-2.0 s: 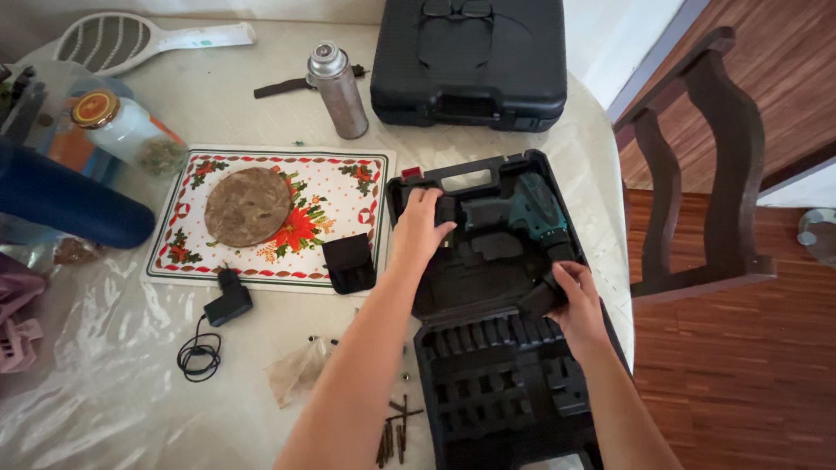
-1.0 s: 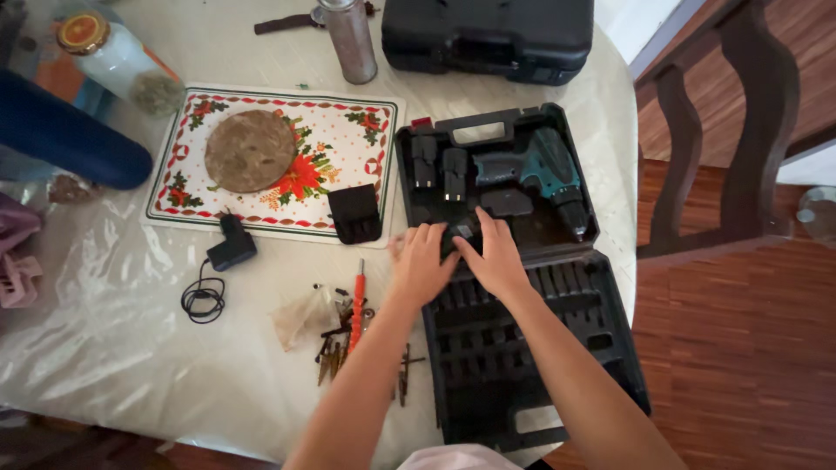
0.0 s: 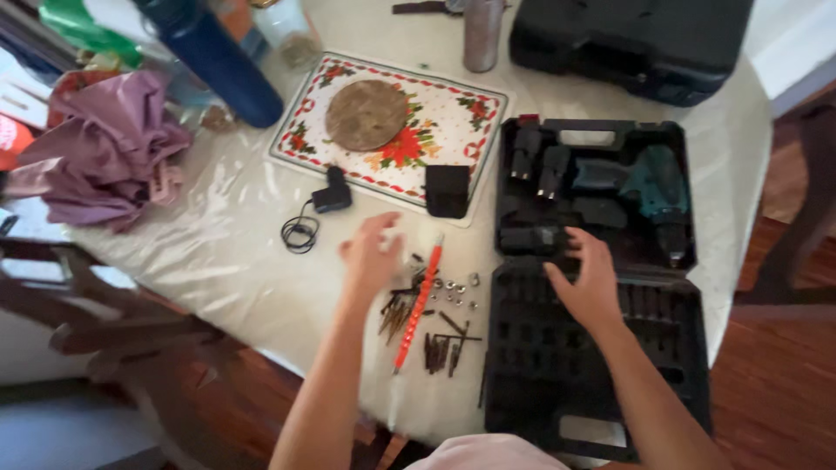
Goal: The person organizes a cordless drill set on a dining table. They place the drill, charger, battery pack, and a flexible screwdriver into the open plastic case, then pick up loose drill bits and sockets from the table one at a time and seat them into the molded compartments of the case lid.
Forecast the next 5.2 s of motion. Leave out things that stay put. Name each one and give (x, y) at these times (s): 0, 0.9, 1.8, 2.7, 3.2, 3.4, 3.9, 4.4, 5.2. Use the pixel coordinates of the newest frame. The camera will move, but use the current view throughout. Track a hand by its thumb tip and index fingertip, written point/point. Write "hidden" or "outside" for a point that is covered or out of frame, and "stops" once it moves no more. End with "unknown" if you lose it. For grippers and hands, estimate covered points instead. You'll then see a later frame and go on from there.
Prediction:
black charger with cord: (330, 195) (339, 186) (470, 162) (205, 225) (179, 221) (529, 236) (626, 388) (644, 447) (548, 315)
left hand: (402, 240)/(398, 217) (337, 202)/(323, 173) (407, 174)/(470, 141) (163, 222)/(202, 164) (133, 220)/(170, 178) (499, 277)/(533, 241) (637, 413)/(621, 287) (698, 416)/(725, 371) (522, 201)/(600, 173)
right hand: (549, 266)/(571, 229) (547, 340)/(550, 316) (555, 290)/(575, 274) (764, 314)/(756, 324) outside (770, 358)/(764, 322) (711, 402)/(686, 423) (662, 287)/(652, 301) (587, 321)/(558, 346)

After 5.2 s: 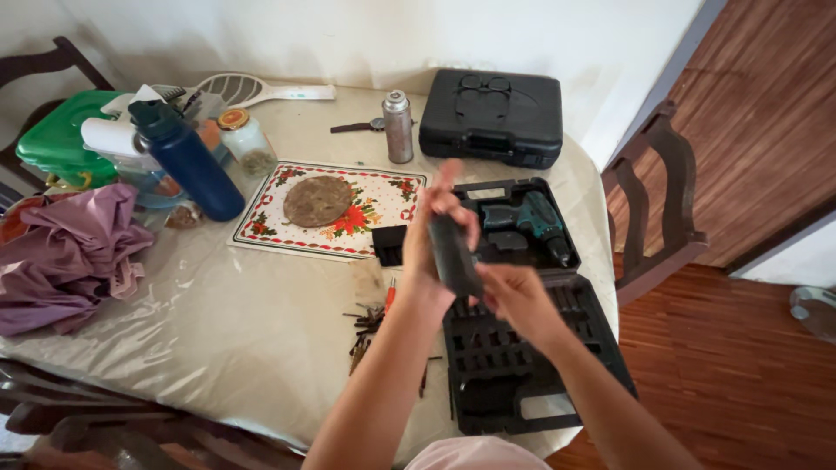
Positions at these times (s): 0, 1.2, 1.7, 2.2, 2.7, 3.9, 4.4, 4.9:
black charger with cord: (452, 255) (435, 339) (506, 234) (493, 291) (477, 395) (488, 285) (489, 277) (483, 233)
left hand: (421, 183)/(455, 164) (501, 272)/(485, 316) (496, 202)/(516, 213) (507, 310)/(495, 306) (497, 352)/(479, 347) (491, 275)/(482, 270) (487, 260)/(488, 258) (471, 226)/(475, 232)
right hand: (481, 269)/(470, 296) (532, 271)/(539, 292) (494, 276)/(488, 296) (512, 310)/(522, 311) (494, 354)/(485, 283) (495, 289)/(498, 280) (496, 270)/(498, 268) (482, 228)/(487, 213)

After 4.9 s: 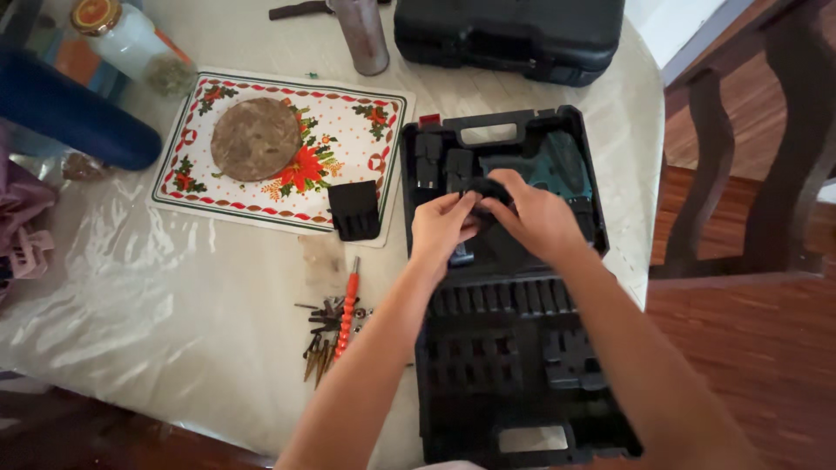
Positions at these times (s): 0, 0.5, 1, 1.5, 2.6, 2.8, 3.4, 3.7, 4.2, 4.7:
black charger with cord: (490, 206) (520, 229) (538, 233) (531, 233) (533, 234) (537, 233) (538, 235) (534, 233) (527, 213) (525, 231)
left hand: (472, 193)/(479, 197) (476, 218)/(471, 214) (478, 231)/(470, 224) (498, 227)/(498, 216) (495, 211)/(495, 206) (496, 220)/(498, 216) (504, 250)/(500, 249) (518, 275)/(501, 252) (523, 177)/(512, 173) (533, 204)/(526, 219)
right hand: (489, 203)/(499, 175) (490, 216)/(488, 202) (541, 253)/(533, 219) (528, 254)/(531, 223) (544, 255)/(542, 222) (543, 258)/(545, 223) (546, 255)/(546, 222) (549, 239)/(561, 217) (545, 229)/(552, 225) (549, 208)/(543, 202)

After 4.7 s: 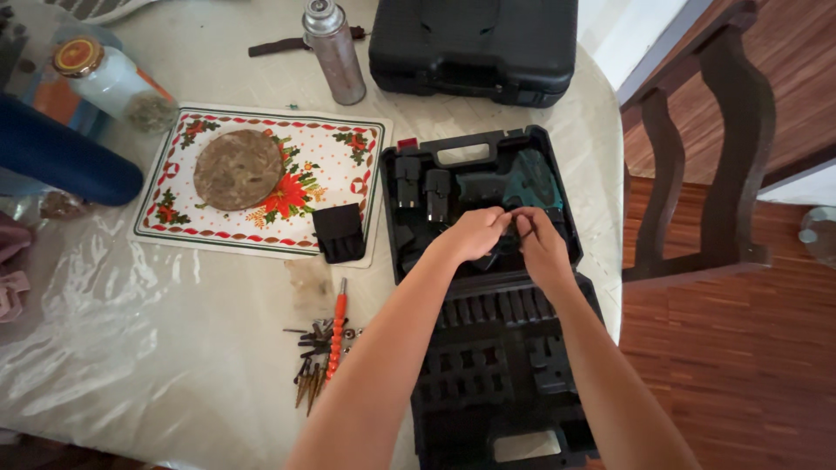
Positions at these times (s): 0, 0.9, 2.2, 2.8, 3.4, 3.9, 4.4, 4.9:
black battery pack: (414, 258) (440, 242) (488, 228) (509, 246) (513, 248) (500, 248) stops
black charger with cord: (499, 244) (468, 238) hidden (439, 256) stops
left hand: (505, 218)/(499, 232) (447, 251)/(440, 225) (482, 255)/(477, 212) (494, 259)/(498, 239) (498, 258)/(504, 237) (454, 261)/(449, 230) (476, 265)/(448, 229) (470, 271)/(456, 226)
right hand: (520, 221)/(513, 215) (485, 213)/(479, 216) (510, 206)/(507, 194) (514, 259)/(521, 232) (517, 259)/(523, 234) (542, 249)/(554, 212) (503, 258)/(518, 232) (502, 269)/(510, 236)

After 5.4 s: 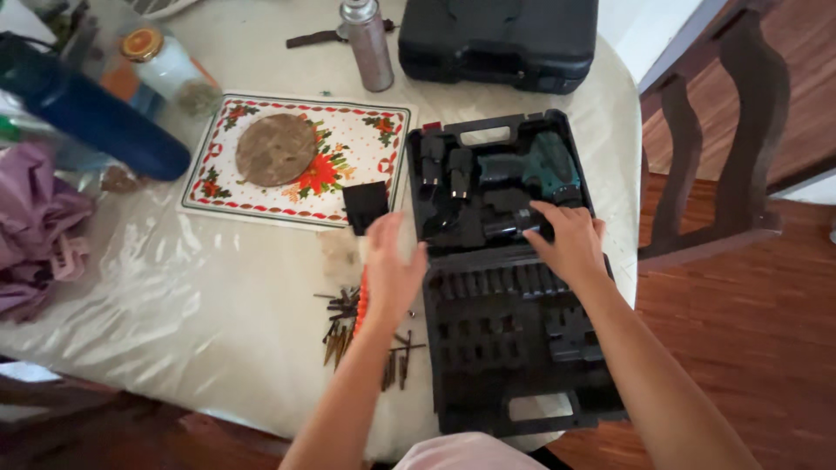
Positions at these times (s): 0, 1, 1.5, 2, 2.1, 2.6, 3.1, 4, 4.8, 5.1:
orange flexible screwdriver shaft: (362, 307) (359, 301) (463, 287) (571, 352) (587, 345) (552, 335) (555, 368) (545, 373) (534, 371) (537, 379)
left hand: (419, 245)/(400, 213) (361, 329)/(345, 321) (414, 324)/(417, 306) (529, 374)/(511, 364) (549, 363)/(537, 360) (509, 349)/(511, 333) (489, 391)/(514, 374) (495, 388)/(516, 371) (511, 411)/(515, 370) (513, 409)/(513, 382)
right hand: (527, 233)/(534, 203) (414, 348)/(408, 323) (486, 325)/(464, 301) (640, 320)/(622, 344) (654, 315)/(641, 334) (609, 339)/(610, 331) (606, 373)/(610, 345) (594, 396)/(569, 362) (582, 408)/(559, 368) (565, 419)/(543, 374)

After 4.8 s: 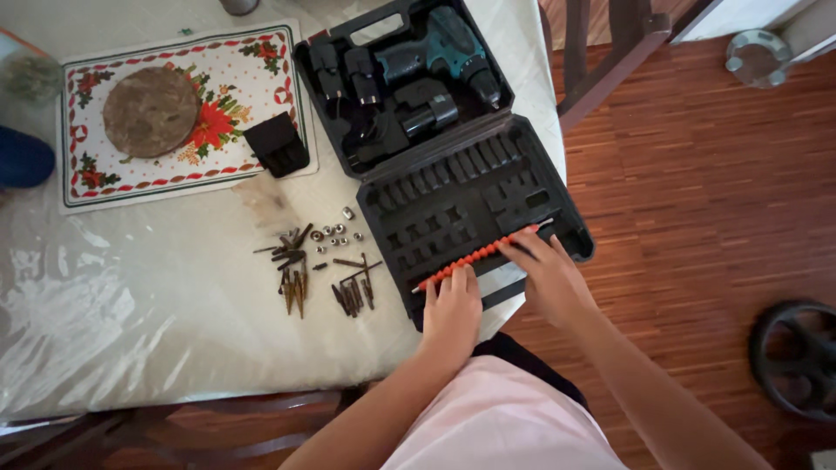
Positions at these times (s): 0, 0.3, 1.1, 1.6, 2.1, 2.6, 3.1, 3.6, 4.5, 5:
orange flexible screwdriver shaft: (478, 255) (482, 259) (457, 263) stops
small clear plastic bag: (265, 202) (265, 202) (265, 202) (259, 212) (289, 259) (211, 230) (212, 213) (212, 213) (212, 213) hidden
black fabric bit pouch: (277, 144) (277, 144) (277, 144) (277, 144) (277, 144) (277, 144) (295, 147) (344, 189) (304, 251) (172, 245)
left hand: (469, 299)/(463, 262) (469, 296)/(464, 273) (253, 255)/(240, 232) (247, 221)/(244, 221) (272, 252)/(270, 247) (223, 257)/(218, 240) (288, 155)/(266, 133) (300, 180)/(294, 174) (228, 304)/(289, 235) (221, 278)/(152, 230)
right hand: (530, 274)/(500, 245) (517, 289)/(488, 255) (488, 258)/(483, 215) (401, 258)/(385, 238) (315, 262)/(320, 255) (366, 258)/(366, 256) (373, 254)/(373, 253) (325, 212)/(329, 195) (301, 273)/(296, 263) (269, 231)/(273, 223)

